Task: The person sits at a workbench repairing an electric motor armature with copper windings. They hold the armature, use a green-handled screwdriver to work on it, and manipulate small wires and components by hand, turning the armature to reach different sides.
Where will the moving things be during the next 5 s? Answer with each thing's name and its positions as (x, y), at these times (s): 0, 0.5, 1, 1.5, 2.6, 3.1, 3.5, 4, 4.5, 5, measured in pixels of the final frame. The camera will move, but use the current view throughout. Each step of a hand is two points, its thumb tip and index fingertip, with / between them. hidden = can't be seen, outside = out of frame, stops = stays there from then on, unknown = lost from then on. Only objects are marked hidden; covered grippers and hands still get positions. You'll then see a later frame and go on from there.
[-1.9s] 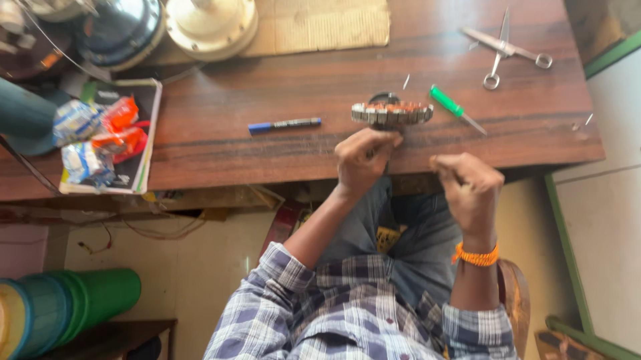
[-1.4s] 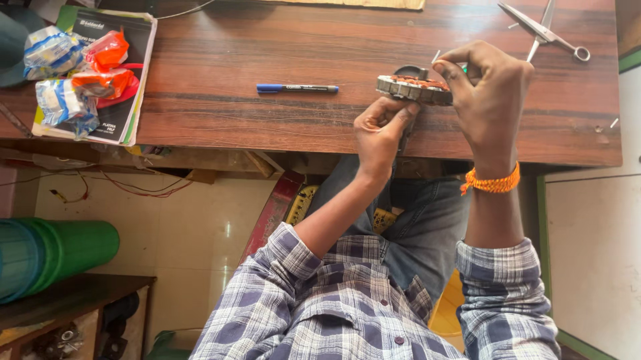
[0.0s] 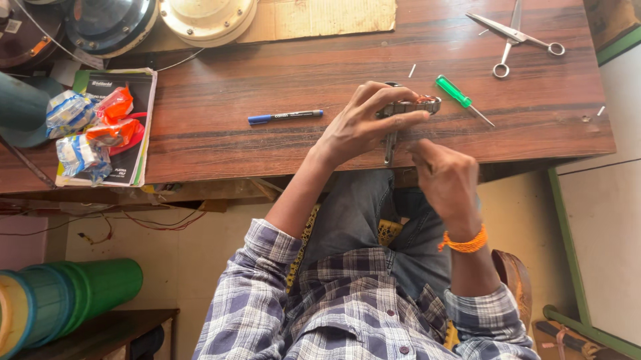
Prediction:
thin copper wire: (410, 146) (412, 140) (393, 85) (437, 112) (430, 136) (408, 79) (410, 69) (478, 106) (415, 149) (414, 143)
left hand: (394, 132)/(422, 114) (397, 124)/(391, 127) (393, 120)/(388, 125) (413, 122)/(413, 78) (406, 131)/(403, 126) (397, 128)/(397, 130) (401, 120)/(399, 131) (408, 120)/(422, 98) (401, 121)/(418, 104) (394, 131)/(396, 129)
right hand: (412, 153)/(412, 149) (426, 151)/(427, 146) (404, 77)/(399, 72) (440, 109)/(447, 106) (450, 136)/(460, 132) (412, 71)/(416, 65) (417, 63)/(421, 57) (487, 103)/(487, 100) (421, 153)/(417, 150) (428, 153)/(422, 143)

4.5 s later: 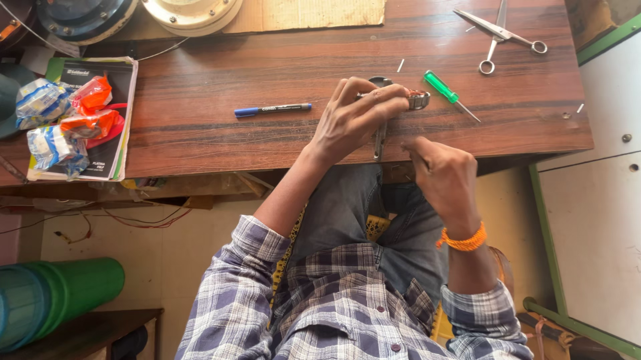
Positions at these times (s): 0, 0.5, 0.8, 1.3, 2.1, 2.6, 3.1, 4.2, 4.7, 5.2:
thin copper wire: (404, 143) (402, 137) (396, 106) (389, 72) (426, 112) (404, 125) (406, 134) (431, 97) (411, 122) (411, 139)
left hand: (389, 115)/(406, 98) (382, 126)/(384, 123) (396, 126)/(389, 125) (389, 114)/(387, 121) (407, 123)/(399, 60) (390, 124)/(408, 107) (389, 121)/(386, 124) (406, 121)/(404, 69) (392, 120)/(415, 105) (388, 121)/(387, 121)
right hand: (409, 147)/(405, 144) (416, 147)/(411, 137) (398, 102)/(406, 100) (392, 66)/(396, 61) (433, 113)/(437, 111) (410, 130)/(407, 123) (416, 141)/(416, 136) (432, 95)/(439, 89) (415, 122)/(415, 123) (418, 144)/(422, 142)

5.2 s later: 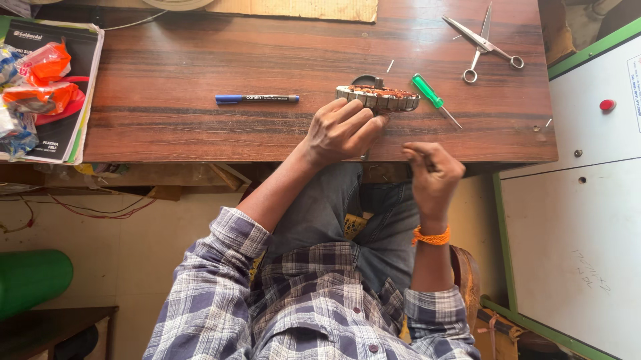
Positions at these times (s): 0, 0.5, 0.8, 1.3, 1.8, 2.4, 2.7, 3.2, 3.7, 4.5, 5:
thin copper wire: (399, 140) (380, 81) (384, 79) (425, 101) (395, 124) (398, 139) (397, 97) (401, 75) (399, 119) (384, 137) (394, 121)
left hand: (377, 120)/(376, 120) (376, 114)/(366, 117) (377, 115)/(368, 118) (390, 117)/(397, 77) (385, 115)/(403, 100) (379, 119)/(374, 124) (373, 114)/(362, 122) (372, 113)/(364, 118) (391, 117)/(396, 75) (382, 121)/(383, 121) (373, 114)/(360, 118)
right hand: (405, 145)/(408, 144) (384, 73)/(383, 68) (393, 74)/(394, 70) (429, 99)/(433, 96) (401, 127)/(401, 123) (404, 146)/(409, 143) (403, 93)/(407, 90) (404, 70)/(406, 65) (403, 122)/(408, 118) (391, 141)/(388, 132) (403, 125)/(408, 120)

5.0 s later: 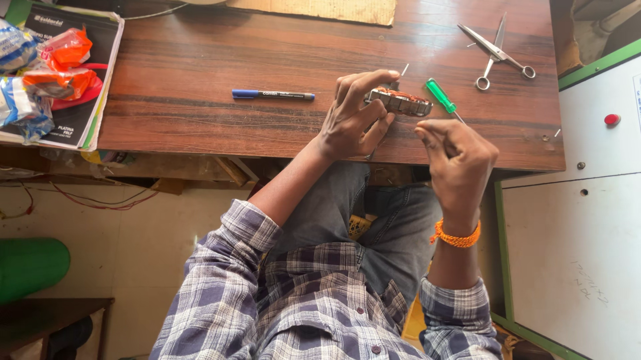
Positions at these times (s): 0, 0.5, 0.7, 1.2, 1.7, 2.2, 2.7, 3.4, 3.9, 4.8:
thin copper wire: (411, 124) (393, 80) (408, 79) (415, 123) (405, 132) (402, 135) (395, 81) (406, 127) (399, 124) (404, 138)
left hand: (389, 116)/(376, 119) (391, 116)/(375, 116) (391, 117)/(378, 116) (397, 120)/(400, 87) (396, 126)/(411, 117) (393, 119)/(381, 122) (386, 114)/(375, 114) (397, 121)/(399, 99) (400, 121)/(402, 93) (394, 130)/(401, 128)
right hand: (419, 128)/(425, 123) (402, 75)/(399, 69) (415, 78)/(418, 73) (424, 128)/(425, 123) (411, 138)/(409, 130) (415, 145)/(416, 134) (401, 73)/(402, 70) (418, 132)/(413, 124) (407, 126)/(405, 117) (407, 141)/(404, 137)

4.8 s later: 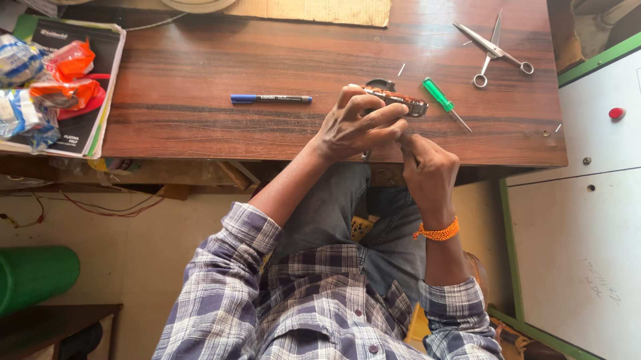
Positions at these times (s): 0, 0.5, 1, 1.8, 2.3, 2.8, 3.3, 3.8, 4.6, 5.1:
thin copper wire: (402, 137) (397, 132) (386, 82) (425, 105) (400, 125) (394, 139) (407, 140) (392, 74) (403, 130) (405, 140)
left hand: (391, 130)/(398, 128) (392, 119)/(378, 121) (385, 115)/(375, 113) (401, 120)/(401, 88) (405, 123)/(406, 102) (400, 133)/(411, 118) (390, 123)/(377, 121) (386, 122)/(377, 118) (394, 123)/(402, 98) (399, 133)/(404, 130)
right hand: (404, 141)/(401, 137) (405, 137)/(410, 132) (392, 79)/(391, 76) (427, 103)/(431, 100) (405, 127)/(402, 119) (401, 144)/(398, 138) (416, 145)/(420, 141) (398, 69)/(399, 64) (411, 130)/(414, 125) (408, 139)/(409, 137)

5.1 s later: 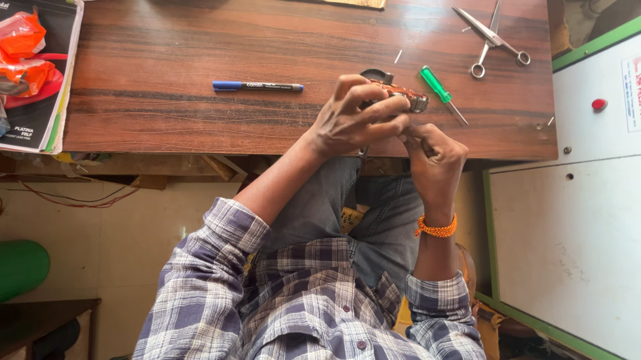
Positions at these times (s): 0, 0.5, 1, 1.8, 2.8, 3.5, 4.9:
motor armature with copper windings: (391, 97) (392, 98) (390, 97) (393, 101) (392, 104) (397, 104) (397, 85)
thin copper wire: (403, 133) (402, 124) (393, 72) (399, 128) (403, 90) (436, 118) (428, 212)
left hand: (396, 126)/(403, 122) (383, 113)/(373, 111) (385, 113)/(376, 108) (393, 126)/(409, 118) (387, 121)/(378, 117) (397, 114)/(416, 94) (387, 101)/(415, 63)
right hand: (405, 131)/(406, 130) (410, 128)/(414, 127) (403, 66)/(401, 64) (400, 129)/(401, 125) (408, 87)/(411, 84) (445, 117)/(444, 116) (437, 218)/(434, 219)

